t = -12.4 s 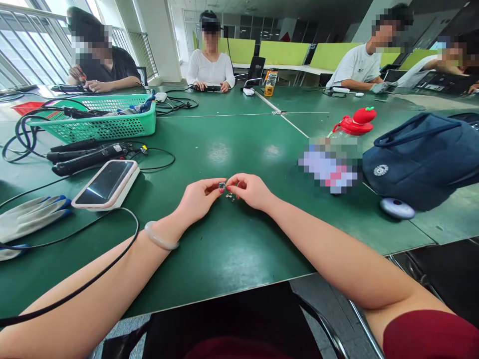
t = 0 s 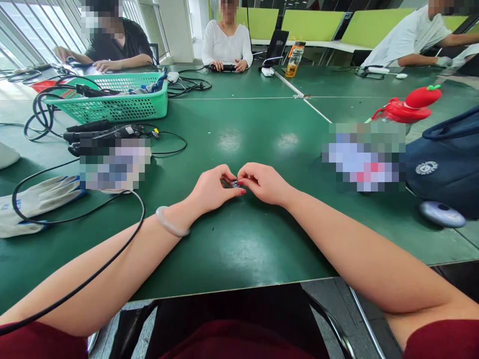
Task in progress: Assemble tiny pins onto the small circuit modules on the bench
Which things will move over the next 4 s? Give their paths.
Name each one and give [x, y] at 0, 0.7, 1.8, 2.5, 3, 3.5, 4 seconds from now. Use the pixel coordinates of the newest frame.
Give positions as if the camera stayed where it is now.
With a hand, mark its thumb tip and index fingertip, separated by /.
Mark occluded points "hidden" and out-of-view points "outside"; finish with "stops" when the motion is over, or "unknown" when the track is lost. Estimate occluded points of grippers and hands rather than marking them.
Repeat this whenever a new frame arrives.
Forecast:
small silver-blue circuit module: [234, 183] [234, 175] [232, 175] [231, 172] [233, 171] [233, 177] [234, 178]
left hand: [245, 193]/[232, 184] [241, 182]/[230, 174] [241, 183]/[228, 178] [242, 177]/[226, 173] [240, 175]/[230, 171] [240, 181]/[239, 174] [239, 183]/[237, 175]
right hand: [242, 180]/[241, 185] [241, 183]/[239, 183] [242, 176]/[241, 182] [244, 176]/[228, 173] [242, 181]/[239, 181] [243, 185]/[244, 190] [250, 178]/[249, 182]

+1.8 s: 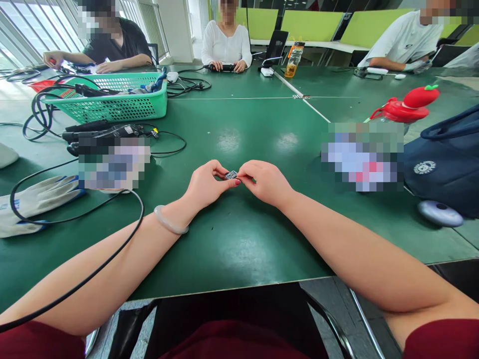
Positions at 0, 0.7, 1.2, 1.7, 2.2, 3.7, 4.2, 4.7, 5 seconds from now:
small silver-blue circuit module: [231, 175] [230, 172] [232, 171] [232, 177] [233, 177] [233, 176] [217, 177] hidden hidden
left hand: [240, 183]/[227, 177] [241, 176]/[225, 173] [239, 175]/[229, 170] [239, 181]/[238, 173] [238, 182]/[236, 175] [239, 177]/[241, 169] [220, 181]/[228, 171] [165, 170]/[173, 168] [165, 170]/[173, 168]
right hand: [241, 176]/[240, 181] [242, 175]/[227, 172] [241, 180]/[238, 180] [242, 184]/[243, 189] [249, 177]/[248, 182] [234, 179]/[237, 178] [232, 182]/[235, 184] [246, 171]/[250, 180] [245, 173]/[249, 182]

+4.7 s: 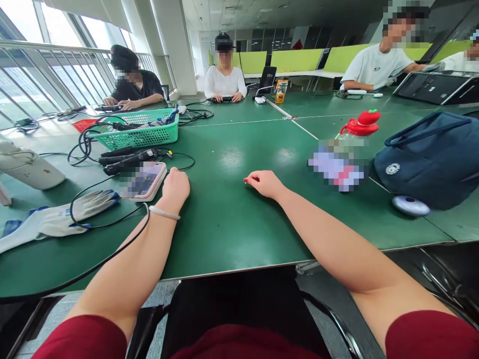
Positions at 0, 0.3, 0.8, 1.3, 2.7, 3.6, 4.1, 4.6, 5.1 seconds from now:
small silver-blue circuit module: hidden hidden hidden [217, 178] [220, 176] [232, 181] [233, 182] [229, 182] [228, 184]
left hand: [181, 182]/[186, 180] [181, 182]/[186, 181] [185, 176]/[183, 172] [217, 181]/[218, 184] [221, 176]/[228, 177] [233, 185]/[236, 177] [233, 186]/[236, 178] [231, 184]/[231, 179] [231, 186]/[232, 181]
right hand: [244, 179]/[249, 187] [244, 181]/[248, 189] [244, 181]/[247, 188] [245, 187]/[246, 189] [245, 179]/[238, 179] [237, 182]/[236, 178] [241, 182]/[238, 177] [243, 191]/[240, 190] [240, 189]/[242, 193]

